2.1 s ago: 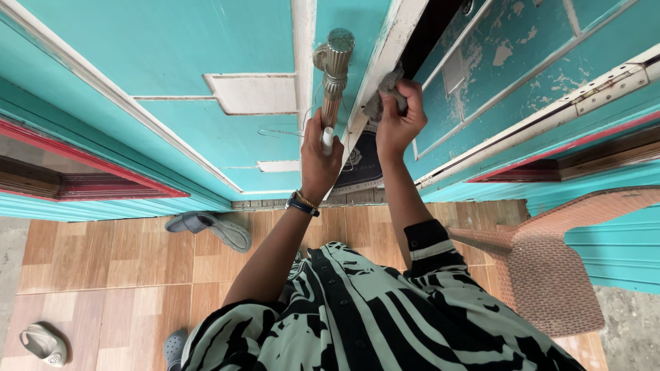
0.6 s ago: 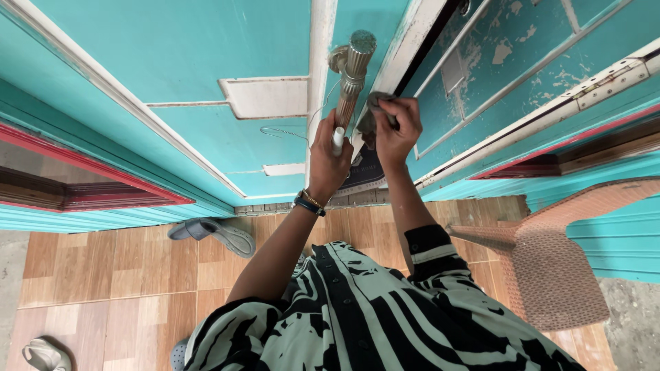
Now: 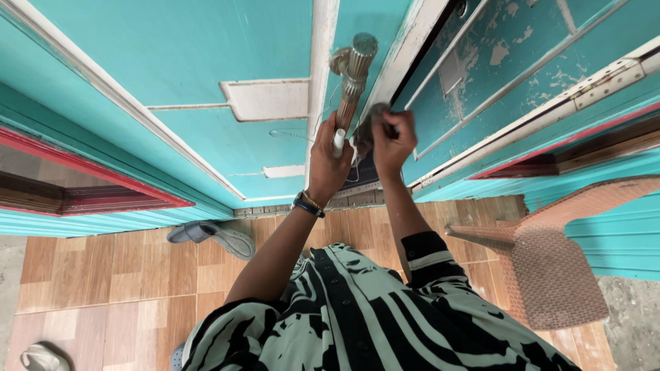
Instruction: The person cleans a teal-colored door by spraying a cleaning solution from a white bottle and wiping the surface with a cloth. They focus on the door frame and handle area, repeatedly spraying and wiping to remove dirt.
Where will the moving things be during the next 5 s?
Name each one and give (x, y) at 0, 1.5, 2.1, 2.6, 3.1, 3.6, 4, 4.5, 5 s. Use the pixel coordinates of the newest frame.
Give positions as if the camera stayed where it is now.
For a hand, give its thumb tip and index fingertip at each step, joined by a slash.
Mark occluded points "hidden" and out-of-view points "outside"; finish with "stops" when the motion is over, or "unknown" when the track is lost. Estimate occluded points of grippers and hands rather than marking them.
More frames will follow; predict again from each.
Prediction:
gray cleaning cloth: (372, 124) (374, 121) (375, 116) (374, 122) (374, 115) (373, 114) (381, 105) (373, 121) (369, 127)
right hand: (375, 113)/(382, 117) (381, 106)/(381, 112) (380, 105)/(384, 110) (376, 111)/(384, 112) (374, 120)/(378, 108) (371, 120)/(373, 106) (386, 115)/(381, 96) (375, 131)/(370, 111) (371, 138)/(367, 116)

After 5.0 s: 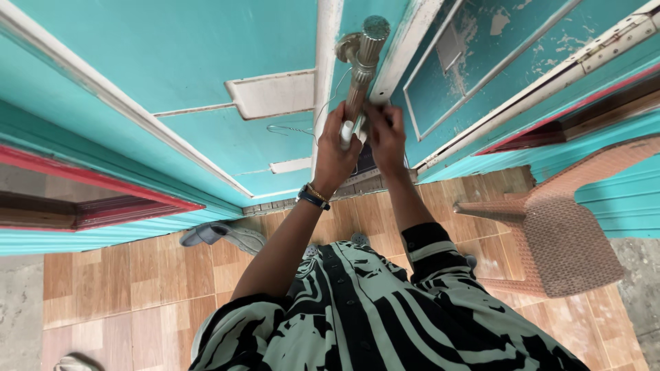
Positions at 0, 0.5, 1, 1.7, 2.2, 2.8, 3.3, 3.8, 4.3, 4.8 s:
gray cleaning cloth: (370, 115) (372, 123) (369, 119) (380, 104) (382, 114) (370, 134) stops
small white spray bottle: (346, 133) (347, 134) (346, 142) stops
left hand: (353, 136)/(343, 99) (357, 139)/(347, 103) (354, 147)/(343, 115) (354, 149)/(341, 117) stops
right hand: (373, 126)/(368, 104) (372, 131)/(367, 112) (371, 127)/(366, 106) (382, 109)/(375, 96) (382, 117)/(388, 109) (373, 130)/(378, 128) (372, 130)/(377, 128) (369, 133)/(374, 132) (372, 133)/(376, 130) (368, 136)/(371, 131)

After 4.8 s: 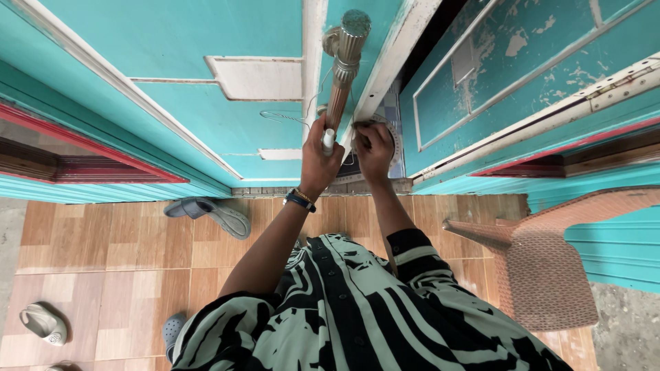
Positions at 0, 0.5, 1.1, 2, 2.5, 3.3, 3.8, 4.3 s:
gray cleaning cloth: (360, 132) (361, 133) (365, 121) (364, 133) (362, 134) (372, 119) (376, 121) (369, 124)
small white spray bottle: (328, 140) (330, 142) (330, 141) (331, 142) (326, 144) (318, 156) (317, 158) (313, 153)
left hand: (339, 146)/(327, 113) (339, 146)/(327, 113) (338, 145)/(328, 109) (339, 147)/(327, 112) (336, 149)/(321, 114) (325, 162)/(315, 129) (322, 166)/(320, 135) (319, 161)/(318, 132)
right hand: (356, 134)/(359, 129) (359, 132)/(360, 126) (367, 120)/(370, 114) (364, 127)/(368, 125) (360, 130)/(367, 131) (368, 116)/(376, 116) (372, 117)/(382, 119) (364, 121)/(375, 121)

